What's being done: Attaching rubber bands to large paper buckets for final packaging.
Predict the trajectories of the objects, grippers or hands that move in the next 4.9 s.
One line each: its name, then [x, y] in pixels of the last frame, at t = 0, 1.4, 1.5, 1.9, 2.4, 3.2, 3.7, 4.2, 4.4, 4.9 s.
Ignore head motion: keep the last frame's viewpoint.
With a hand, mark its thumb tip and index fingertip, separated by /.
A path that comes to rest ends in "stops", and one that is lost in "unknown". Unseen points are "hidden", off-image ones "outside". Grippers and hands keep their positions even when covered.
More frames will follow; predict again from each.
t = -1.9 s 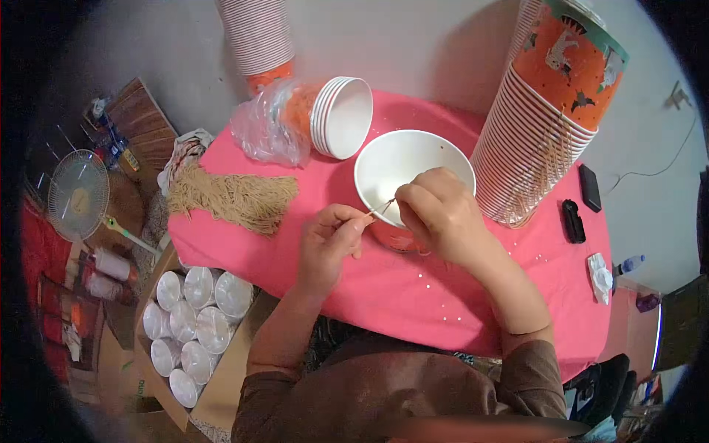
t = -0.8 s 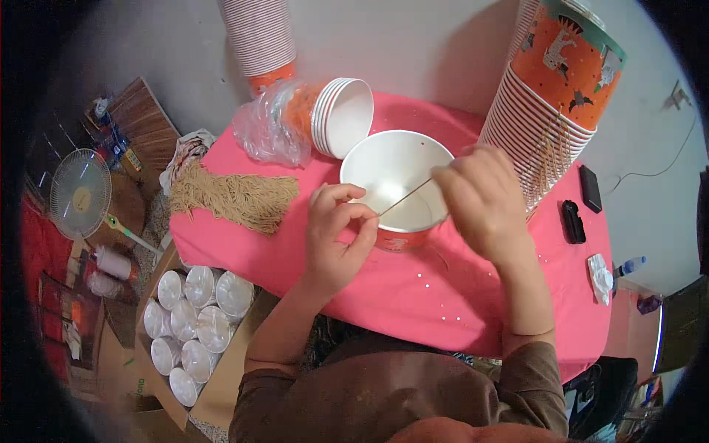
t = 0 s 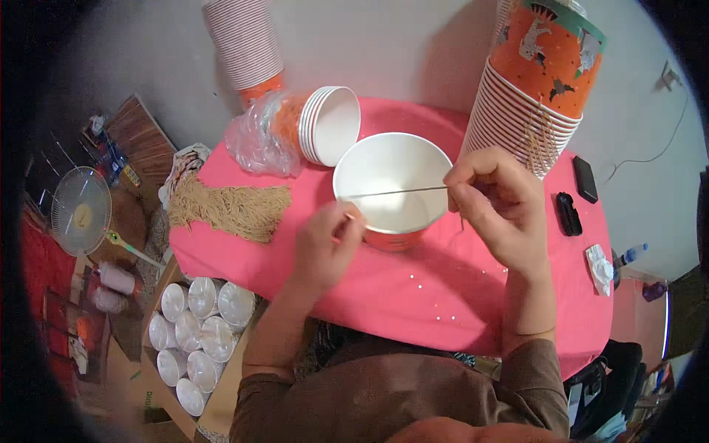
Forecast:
orange Halloween paper bucket: [394, 188] [401, 196] [402, 195] [400, 197] [398, 200] [402, 181] [405, 185] [407, 185] [406, 185] [419, 199]
tan elastic handle cord: [401, 192] [361, 194] [369, 194] [375, 200] [395, 189] [387, 169] [418, 188] [418, 188] [417, 187] [425, 181]
left hand: [362, 223]/[358, 209] [386, 245]/[396, 242] [387, 246]/[395, 246] [392, 244]/[391, 232] [365, 242]/[364, 230] [367, 258]/[374, 248] [365, 264]/[374, 254] [367, 265]/[376, 253] [368, 262]/[376, 252] [387, 246]/[385, 237]
right hand: [454, 187]/[453, 181] [396, 268]/[372, 220] [401, 258]/[381, 221] [428, 214]/[423, 210] [416, 219]/[414, 214] [412, 249]/[413, 241] [401, 253]/[414, 246] [401, 254]/[412, 248] [403, 254]/[404, 247] [408, 243]/[405, 243]

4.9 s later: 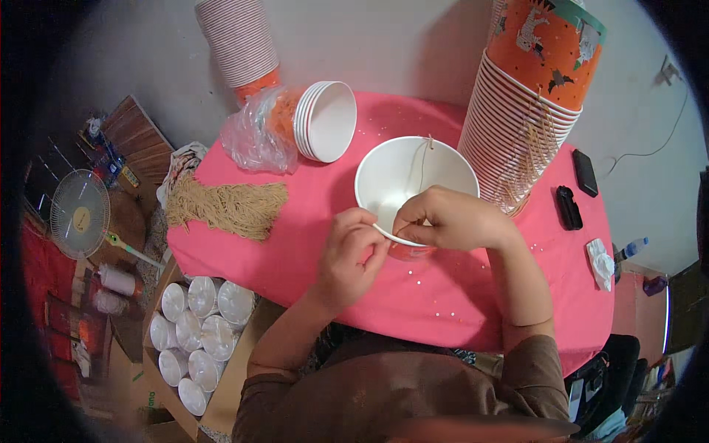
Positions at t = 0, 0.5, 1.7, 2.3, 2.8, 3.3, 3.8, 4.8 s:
left hand: [383, 242]/[381, 233] [389, 240]/[386, 232] [375, 232]/[370, 217] [374, 229]/[372, 225] [390, 243]/[391, 237] [391, 242]/[391, 239] [369, 217]/[376, 218] [366, 220]/[370, 224]
right hand: [404, 239]/[402, 238] [407, 231]/[402, 230] [394, 231]/[396, 228] [403, 232]/[398, 225] [388, 228]/[382, 220] [388, 221]/[385, 213] [384, 227]/[381, 214] [386, 225]/[393, 217]

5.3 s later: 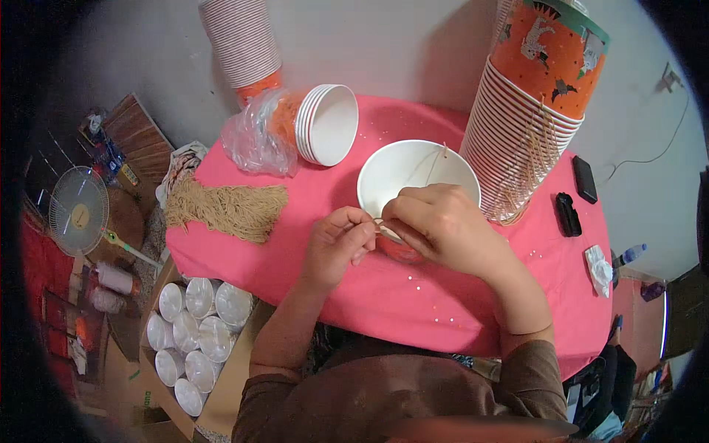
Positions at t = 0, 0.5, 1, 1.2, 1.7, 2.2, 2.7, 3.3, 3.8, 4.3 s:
left hand: [365, 225]/[371, 228] [374, 235]/[375, 230] [373, 235]/[372, 234] [369, 235]/[370, 230] [375, 239]/[380, 229] [378, 241]/[383, 234] [381, 241]/[384, 234] [382, 242]/[387, 236] [375, 236]/[376, 233] [373, 234]/[376, 232]
right hand: [396, 228]/[399, 220] [403, 223]/[407, 214] [400, 238]/[406, 230] [397, 241]/[400, 232] [379, 242]/[381, 232] [387, 248]/[391, 235] [381, 236]/[390, 228] [383, 236]/[391, 228] [391, 228]/[395, 220] [402, 223]/[405, 216]

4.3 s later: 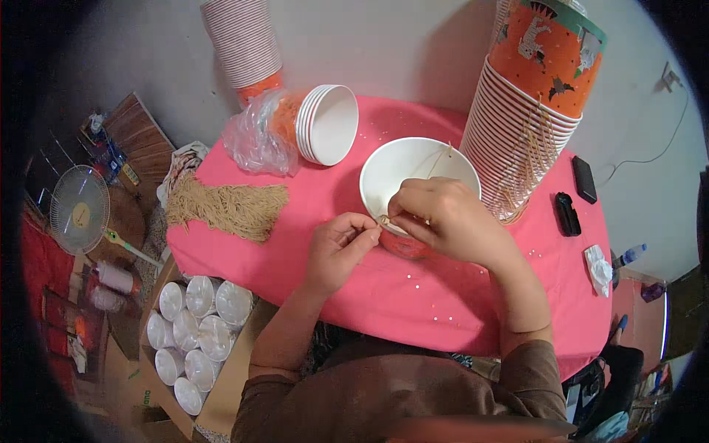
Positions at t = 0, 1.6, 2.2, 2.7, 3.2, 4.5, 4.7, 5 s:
tan elastic handle cord: [432, 172] [431, 174] [432, 176] [430, 172] [432, 170] [381, 225] [388, 222] [387, 219]
left hand: [373, 233]/[375, 231] [381, 238]/[379, 232] [377, 230]/[371, 229] [362, 224]/[364, 221] [361, 227]/[364, 226] [368, 228]/[372, 225] stops
right hand: [401, 222]/[404, 215] [389, 228]/[395, 224] [384, 224]/[395, 222] [378, 236]/[379, 222] [381, 232]/[383, 221] [395, 227]/[398, 220] [405, 221]/[405, 216] [407, 219]/[407, 211]

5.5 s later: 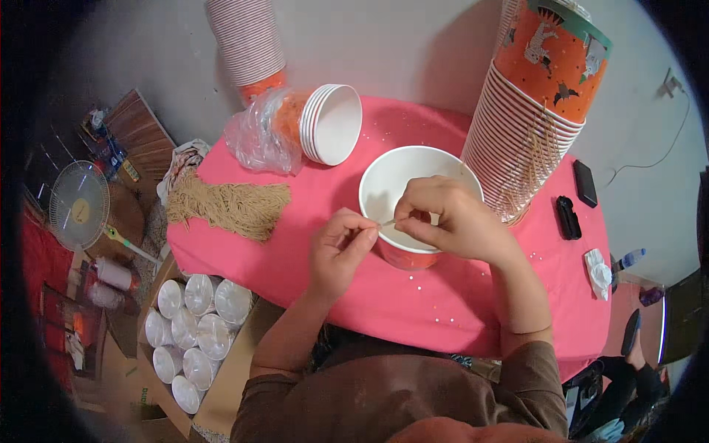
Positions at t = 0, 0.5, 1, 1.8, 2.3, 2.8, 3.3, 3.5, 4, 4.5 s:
orange Halloween paper bucket: [420, 204] [424, 201] [433, 205] [432, 205] [435, 207] [434, 205] [435, 205] [434, 205] [440, 199] [442, 198]
tan elastic handle cord: [388, 224] [388, 226] [397, 233] [393, 233] [391, 226] [390, 228] [389, 231] [398, 218] [412, 215] [416, 215]
left hand: [372, 232]/[376, 230] [375, 225]/[378, 219] [388, 238]/[387, 232] [389, 239]/[385, 234] [386, 233]/[383, 229] [385, 230]/[384, 225] [384, 237]/[382, 233] [386, 239]/[382, 235] [397, 236]/[399, 226] [402, 235]/[402, 226]
right hand: [408, 227]/[406, 220] [411, 229]/[409, 225] [407, 231]/[404, 224] [403, 234]/[402, 224] [402, 229]/[403, 222] [403, 229]/[402, 221] [404, 228]/[402, 220] [421, 212]/[420, 203] [430, 205]/[434, 195] [430, 212]/[436, 198]

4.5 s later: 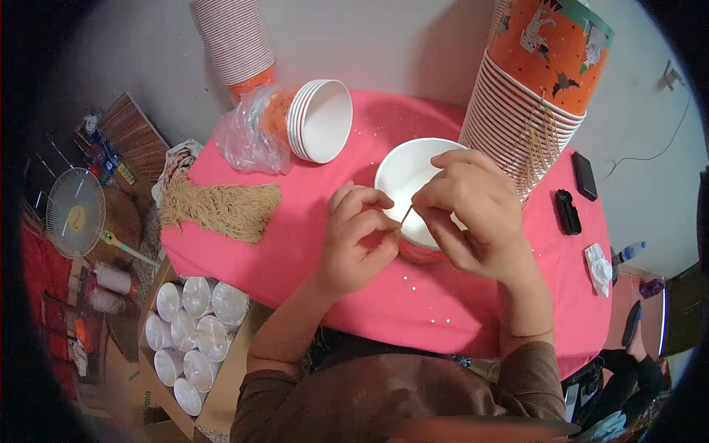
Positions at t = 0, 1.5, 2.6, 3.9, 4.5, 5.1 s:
orange Halloween paper bucket: [432, 198] [423, 223] [580, 20] [547, 50] stops
tan elastic handle cord: [407, 215] [446, 195] [622, 86] [548, 106] stops
left hand: [392, 237]/[391, 228] [367, 218]/[351, 204] [370, 200]/[371, 190] [374, 214]/[378, 209] [377, 212]/[379, 208] [347, 177]/[347, 167]
right hand: [418, 216]/[424, 201] [484, 231]/[483, 198] [629, 42]/[625, 45] [577, 91]/[589, 112] [553, 186]/[550, 189] [372, 207]/[370, 184]

